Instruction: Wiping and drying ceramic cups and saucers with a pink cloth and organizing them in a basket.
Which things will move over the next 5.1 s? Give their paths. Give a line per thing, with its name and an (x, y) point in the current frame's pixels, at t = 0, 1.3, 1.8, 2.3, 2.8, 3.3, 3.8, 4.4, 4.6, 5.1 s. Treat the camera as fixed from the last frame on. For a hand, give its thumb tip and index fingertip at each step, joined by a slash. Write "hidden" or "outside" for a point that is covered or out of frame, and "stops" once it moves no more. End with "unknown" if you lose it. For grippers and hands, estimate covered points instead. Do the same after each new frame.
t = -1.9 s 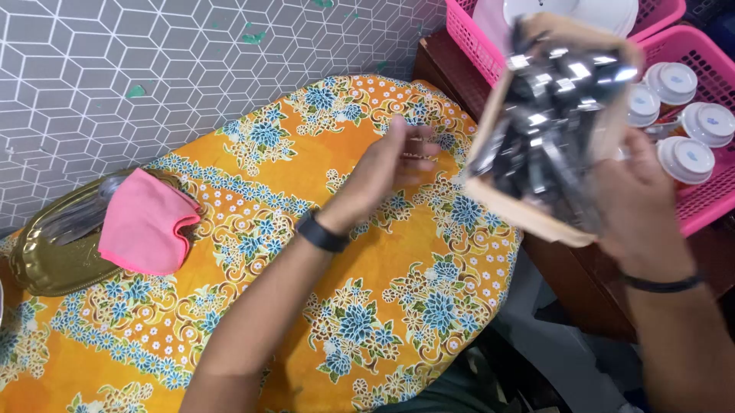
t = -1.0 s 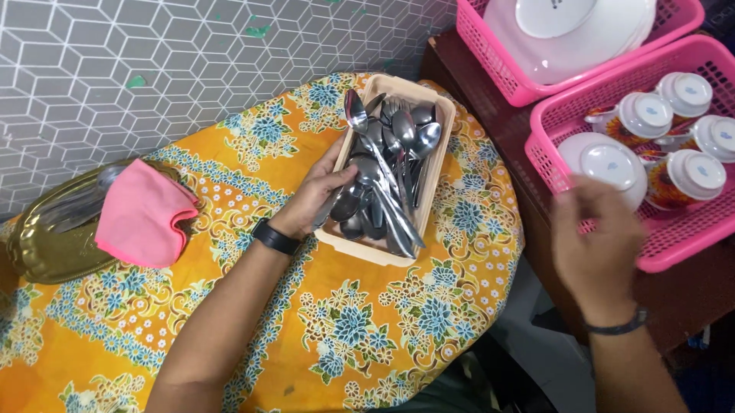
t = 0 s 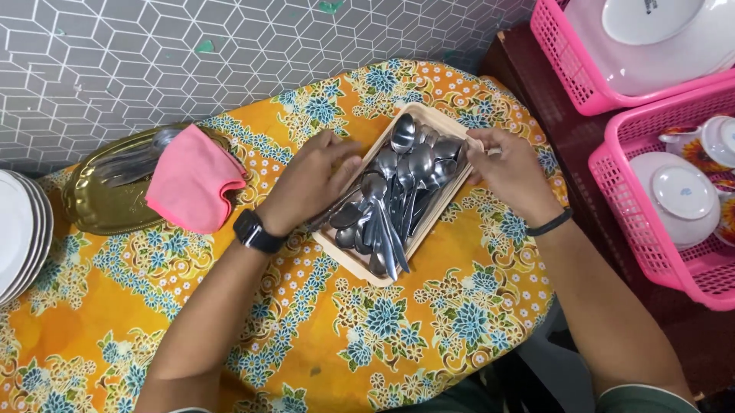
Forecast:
beige tray of cutlery: (395, 193) (417, 185) stops
pink plastic basket with cups: (695, 189) (695, 189) (695, 189) outside outside (713, 190) (622, 155) (370, 177) (312, 167) (243, 163)
white cup with sunflower print: (714, 143) (714, 143) (714, 143) (714, 143) (678, 154) (662, 147) (581, 100) (387, 126) (326, 118) (247, 120)
white ceramic saucer: (675, 198) (675, 198) (675, 198) (675, 198) (628, 212) (599, 205) (504, 170) (335, 199) (280, 195) (208, 195)
left hand: (361, 162)/(363, 152) (373, 169)/(372, 161) (393, 187)/(382, 162) (467, 197)/(467, 178) (626, 215)/(596, 167) (575, 220)/(564, 145) (460, 189)/(462, 126) (256, 226)/(258, 165) (199, 228)/(203, 184) (147, 252)/(137, 215)
right hand: (472, 152)/(470, 134) (426, 121)/(419, 114) unknown

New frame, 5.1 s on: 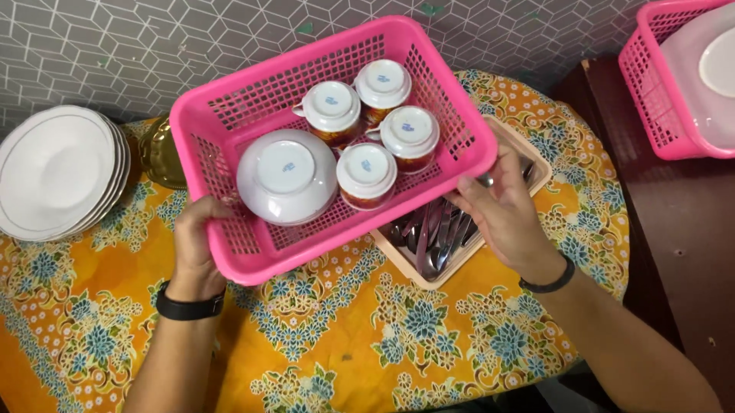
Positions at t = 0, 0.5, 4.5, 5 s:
pink plastic basket with cups: (333, 151) (328, 161) (437, 205) (437, 206)
white cup with sunflower print: (332, 110) (326, 123) (436, 168) (435, 169)
white ceramic saucer: (287, 176) (282, 187) (378, 217) (378, 218)
left hand: (223, 219)/(218, 181) (215, 226)/(220, 204) (321, 235)/(316, 184) (321, 236)/(316, 184)
right hand: (462, 181)/(472, 141) (546, 195)/(553, 188) unknown

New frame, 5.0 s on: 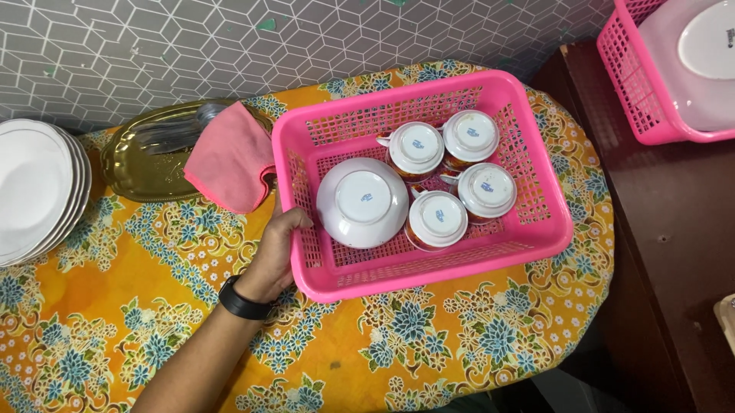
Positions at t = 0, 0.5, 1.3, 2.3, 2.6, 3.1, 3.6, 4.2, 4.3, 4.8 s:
pink plastic basket with cups: (420, 186) (419, 185) (400, 196) (376, 272) (382, 268) (421, 271) (415, 275) stops
pink cloth: (230, 158) (230, 158) (230, 158) (230, 158) (230, 158) (230, 158) (257, 124) (256, 91) (275, 70) (413, 67)
white cup with sunflower print: (416, 150) (417, 148) (402, 155) (373, 229) (379, 221) (419, 212) (412, 204) stops
white ceramic saucer: (363, 202) (363, 199) (338, 208) (322, 281) (327, 272) (363, 265) (358, 269) stops
left hand: (308, 223)/(298, 172) (301, 216)/(316, 185) (274, 236)/(281, 168) (242, 217)/(238, 190) (268, 197)/(257, 212) (318, 185)/(304, 189) (260, 151)/(249, 138) (233, 101)/(227, 98) (251, 84)/(245, 85) (369, 93)/(362, 68)

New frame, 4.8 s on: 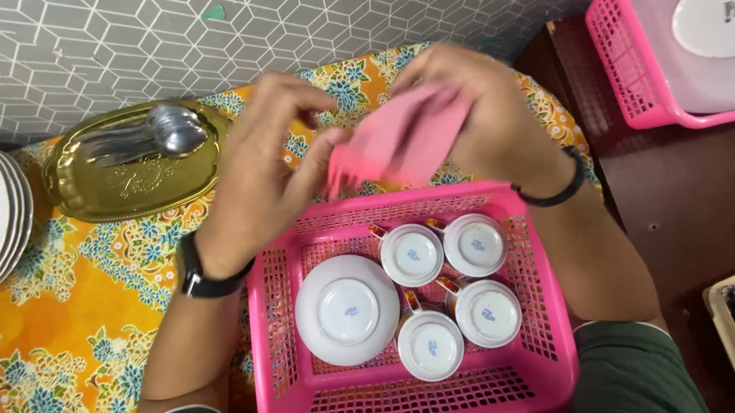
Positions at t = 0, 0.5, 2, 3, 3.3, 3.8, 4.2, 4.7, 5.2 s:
pink cloth: (404, 138) (448, 96) (459, 81) (421, 69) (418, 71) (454, 86) (455, 79) (456, 73) (444, 93)
white cup with sunflower print: (411, 255) (427, 251) (350, 78) (363, 111) (366, 119) (382, 81) (425, 203) (437, 255) (434, 262)
left hand: (345, 133)/(333, 103) (411, 294)/(445, 227) (314, 77)/(350, 31) (349, 104)/(355, 61) (345, 84)/(375, 72) (392, 133)/(360, 49) (396, 254)/(434, 155) (409, 270)/(444, 237) (375, 318)/(377, 245)
right hand: (417, 120)/(409, 104) (456, 62)/(444, 47) (479, 92)/(424, 36) (410, 161)/(384, 106) (445, 133)/(404, 73) (457, 98)/(425, 90) unknown

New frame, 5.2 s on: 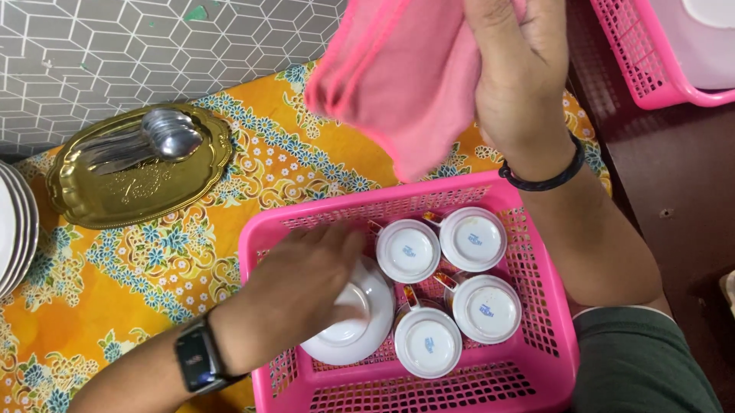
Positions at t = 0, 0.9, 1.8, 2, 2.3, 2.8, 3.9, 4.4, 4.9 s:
pink cloth: (400, 83) (349, 50) (460, 64) (386, 80) (359, 55) (368, 71) (364, 55) (376, 54) (363, 66)
white ceramic saucer: (347, 312) (318, 309) (301, 66) (297, 59) (309, 77) (336, 113) (262, 51) (336, 111) (346, 138)
left hand: (361, 317)/(360, 243) (311, 338)/(298, 305) (275, 72)/(265, 39) (282, 74)/(282, 32) (285, 84)/(337, 84) (247, 65)/(319, 84) (195, 54)/(251, 24) (322, 124)/(345, 142) (369, 183)/(367, 162)
right hand: outside (416, 82)/outside outside (395, 90)/(395, 49) (367, 125)/(334, 83) (380, 128)/(348, 95) (392, 120)/(346, 88) (384, 139)/(346, 83) (401, 140)/(336, 102)

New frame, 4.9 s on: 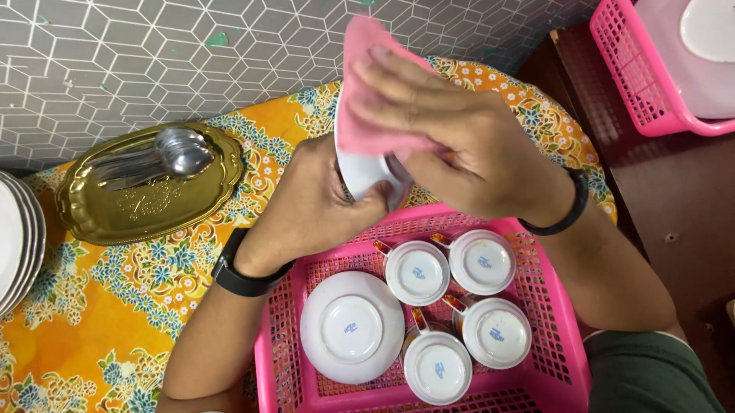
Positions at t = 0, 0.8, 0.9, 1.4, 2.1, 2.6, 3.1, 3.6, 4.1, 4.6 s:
pink cloth: (379, 89) (384, 85) (389, 88) (389, 90) (386, 101) (381, 87) (375, 77) (380, 83) (392, 94) (385, 73)
white ceramic saucer: (370, 155) (359, 129) (359, 128) (335, 106) (342, 105) (349, 111) (302, 66) (363, 133) (338, 100) (330, 93)
left hand: (380, 196)/(378, 177) (378, 191)/(379, 154) (380, 190)/(381, 153) (304, 124)/(342, 123) (328, 141)/(358, 136) (352, 203)/(371, 144) (275, 100)/(299, 73) (306, 111)/(344, 125) (309, 122)/(338, 130) (319, 122)/(337, 146)
right hand: (412, 156)/(354, 121) (419, 150)/(368, 134) (426, 159)/(381, 142) (437, 179)/(378, 145) (427, 182)/(365, 163) (403, 172)/(345, 141) (408, 162)/(359, 139) (408, 135)/(364, 75) (409, 153)/(350, 122) (400, 137)/(365, 127)

